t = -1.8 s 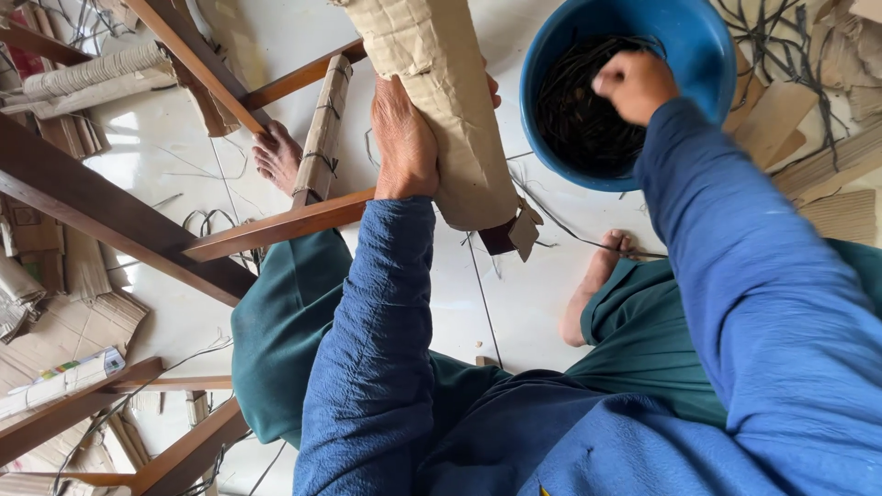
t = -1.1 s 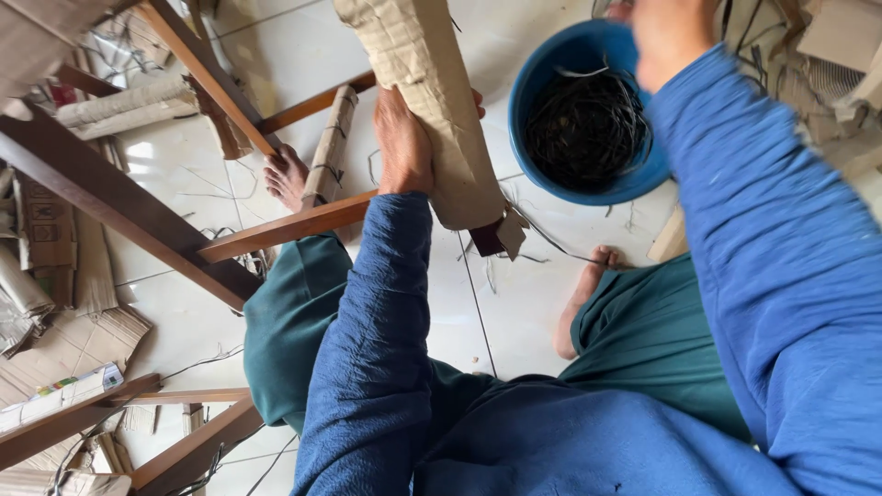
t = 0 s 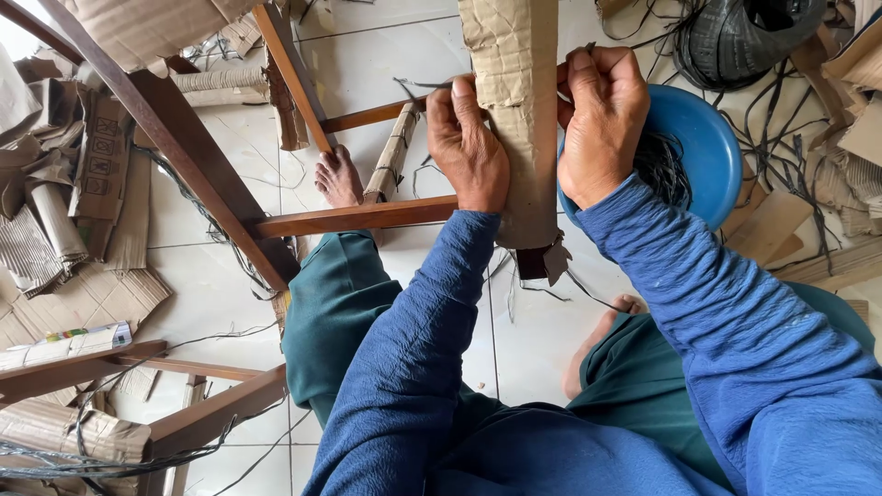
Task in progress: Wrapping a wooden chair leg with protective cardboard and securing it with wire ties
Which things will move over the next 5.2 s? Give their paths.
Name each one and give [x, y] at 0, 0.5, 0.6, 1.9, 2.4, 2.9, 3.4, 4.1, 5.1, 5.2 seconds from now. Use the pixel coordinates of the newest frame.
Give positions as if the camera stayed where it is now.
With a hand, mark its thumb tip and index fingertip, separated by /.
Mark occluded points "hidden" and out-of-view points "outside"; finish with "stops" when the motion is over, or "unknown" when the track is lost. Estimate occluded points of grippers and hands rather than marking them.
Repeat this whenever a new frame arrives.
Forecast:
brown corrugated cardboard sleeve: [518, 103] [535, 105] [542, 127] [537, 170] [542, 169] [547, 140] [539, 147] [537, 133] stops
dark gray plastic tie: [438, 85] [545, 92] [557, 78] [581, 65] [558, 71] [561, 78] [543, 61] [535, 79] [520, 87] [519, 89]
left hand: [458, 86]/[476, 90] [542, 69]/[544, 58] [548, 67]/[554, 54] [560, 77]/[563, 67] [563, 86]/[551, 94] [542, 62]/[516, 99] [537, 56]/[508, 96] [534, 92]/[525, 77] [508, 53]/[507, 52] [504, 54]/[500, 47]
right hand: [577, 57]/[579, 68] [579, 61]/[577, 73] [579, 63]/[582, 73] [572, 104]/[568, 99] [580, 76]/[564, 55] [560, 73]/[568, 58] [541, 79]/[553, 59] [546, 70]/[556, 91] [540, 75]/[543, 90] [534, 81]/[546, 97]

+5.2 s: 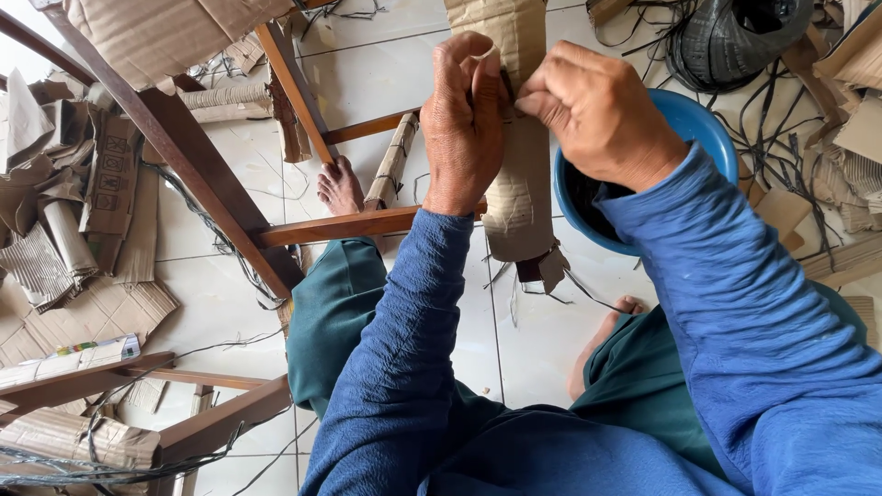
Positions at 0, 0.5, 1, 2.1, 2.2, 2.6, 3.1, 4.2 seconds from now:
brown corrugated cardboard sleeve: [518, 131] [518, 131] [518, 131] [518, 131] [518, 131] [518, 131] [534, 128] [545, 117]
dark gray plastic tie: [509, 94] [523, 90] [521, 85] [537, 105] [537, 107] [536, 98] [553, 108] hidden
left hand: [492, 62]/[488, 55] [533, 104]/[517, 75] [501, 97]/[502, 86] [436, 76]/[466, 84] [428, 74]/[458, 82] [401, 104]/[413, 93] [498, 86]/[525, 91] [505, 77]/[500, 68]
right hand: [522, 86]/[535, 101] [527, 67]/[539, 94] [529, 68]/[557, 77] [560, 56]/[547, 88] [559, 60]/[548, 91] [556, 72]/[547, 99] [580, 62]/[569, 89] [524, 123]/[539, 67]

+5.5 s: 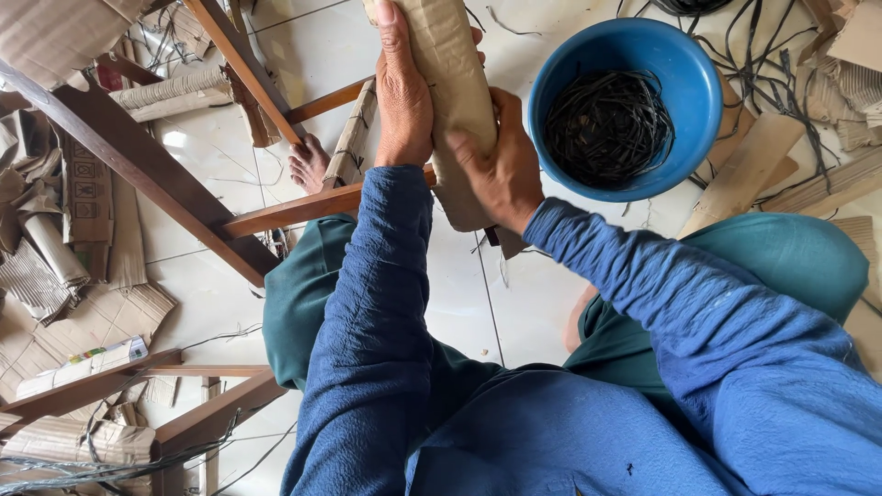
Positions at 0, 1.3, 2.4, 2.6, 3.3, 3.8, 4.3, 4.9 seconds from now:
brown corrugated cardboard sleeve: [455, 90] [459, 83] [448, 50] [445, 40] [441, 64] [440, 71] [426, 75] [416, 30]
dark gray plastic tie: hidden hidden hidden hidden [582, 32] [477, 25] [359, 52] [461, 58]
left hand: [384, 9]/[464, 31] [426, 27]/[470, 58] [424, 34]/[462, 55] [439, 19]/[468, 59] [427, 50]/[456, 52] [421, 50]/[449, 39] [386, 48]/[426, 22] [442, 63]/[445, 46]
right hand: [449, 134]/[480, 91] [453, 137]/[489, 104] [571, 104]/[566, 107] [564, 110]/[568, 113] [583, 45]/[582, 46] [477, 44]/[463, 68] [437, 65]/[451, 57] [453, 57]/[459, 53]

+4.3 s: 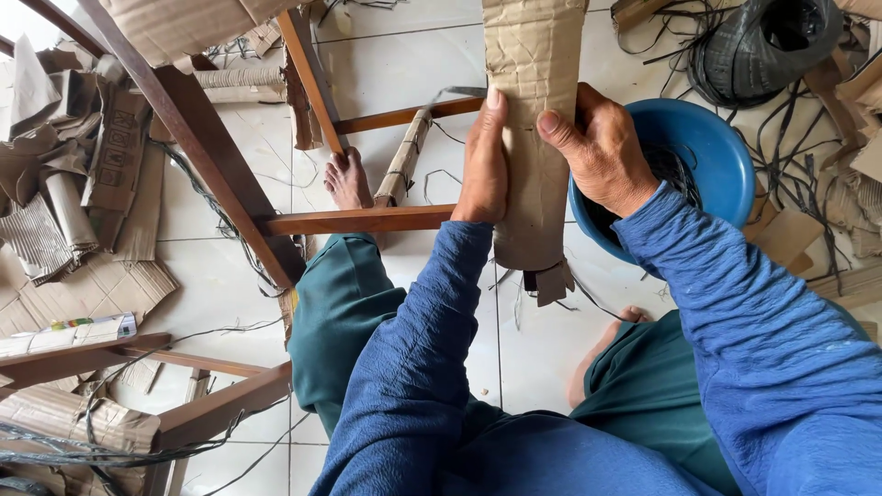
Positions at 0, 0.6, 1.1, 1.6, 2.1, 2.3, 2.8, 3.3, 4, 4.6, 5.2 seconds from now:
brown corrugated cardboard sleeve: [531, 124] [552, 85] [557, 67] [558, 67] [565, 69] [569, 70] [586, 149] stops
dark gray plastic tie: [466, 91] [565, 116] [585, 85] [584, 87] [581, 91] [576, 97] [554, 79] [546, 86] [554, 105] stops
left hand: [496, 94]/[528, 76] [555, 118]/[562, 104] [572, 100]/[580, 72] [575, 110]/[583, 105] [572, 110]/[579, 88] [564, 96]/[556, 106] [554, 80]/[536, 117] [532, 70]/[519, 63] [553, 121]/[547, 111] [541, 111]/[539, 109] [534, 128]/[549, 100]
right hand: [543, 117]/[545, 111] [554, 113]/[554, 109] [598, 97]/[605, 66] [601, 89]/[582, 71] [589, 77]/[599, 89] [594, 81]/[598, 90] [575, 92]/[568, 90] [597, 95]/[565, 100] [561, 90]/[562, 100] stops

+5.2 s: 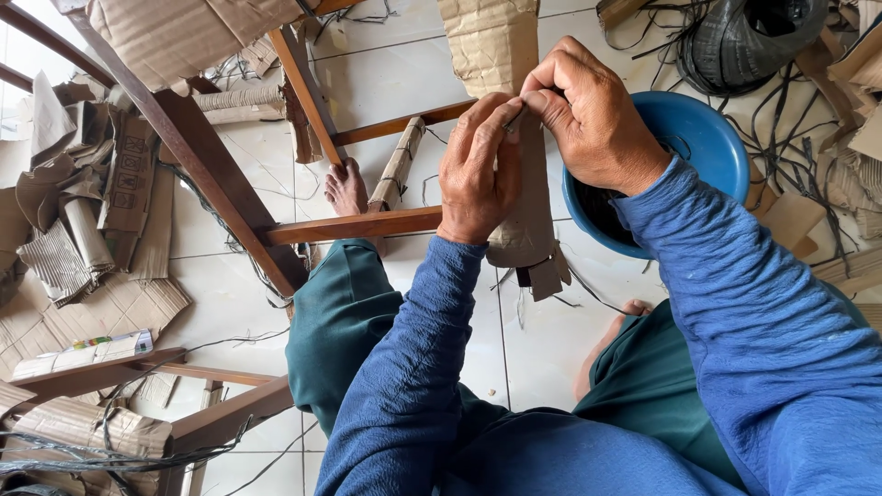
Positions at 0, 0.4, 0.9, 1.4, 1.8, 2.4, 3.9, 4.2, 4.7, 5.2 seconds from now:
brown corrugated cardboard sleeve: [531, 149] [531, 149] [531, 149] [531, 149] [531, 149] [531, 149] [531, 149] [531, 149] [517, 135] [522, 128]
dark gray plastic tie: [521, 107] [522, 96] [505, 83] [500, 114] [505, 117] [506, 113] [498, 117] stops
left hand: [505, 131]/[515, 103] [515, 108]/[516, 108] [501, 86]/[497, 110] [478, 94]/[477, 98] [515, 124]/[496, 117] [502, 126]/[500, 138] [467, 117]/[464, 134] [451, 115]/[460, 124] [494, 237]/[466, 206] [544, 213]/[468, 168]
right hand: [525, 89]/[530, 99] [524, 91]/[529, 99] [519, 103]/[515, 91] [515, 102]/[518, 113] [517, 99]/[519, 110] [511, 97]/[539, 99] [540, 89]/[552, 119] [564, 107]/[543, 98] [496, 193]/[538, 136] [569, 156]/[509, 150]

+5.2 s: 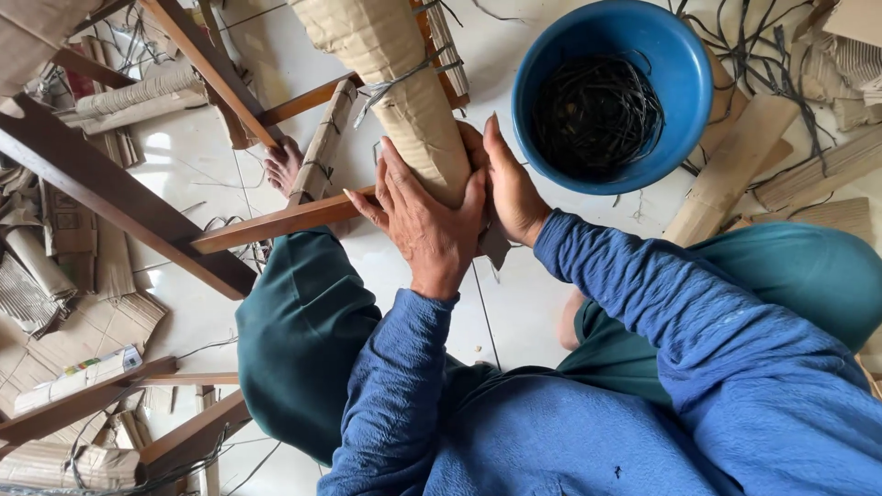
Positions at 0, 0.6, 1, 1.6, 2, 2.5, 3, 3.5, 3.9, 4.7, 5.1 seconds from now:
dark gray plastic tie: hidden hidden [601, 47] [532, 106] [484, 147] [449, 265] [450, 247] [414, 238] [378, 229] [424, 219] [413, 214]
left hand: [481, 178]/[383, 144] [478, 181]/[398, 145] [476, 179]/[394, 144] [396, 205]/[366, 194] [396, 224]/[402, 225] [475, 255]/[442, 247] [410, 209]/[431, 201] [437, 182]/[449, 173] [393, 214]/[407, 212] [440, 218]/[444, 217] [407, 213]/[409, 208]
right hand: [488, 114]/[427, 114] [581, 146]/[579, 135] [598, 65]/[594, 73] [534, 84]/[524, 94] [489, 140]/[488, 150] [487, 199]/[477, 213] [486, 172]/[476, 182] [469, 179]/[458, 186] [491, 178]/[484, 184] [455, 222]/[463, 233] [429, 233]/[440, 244]

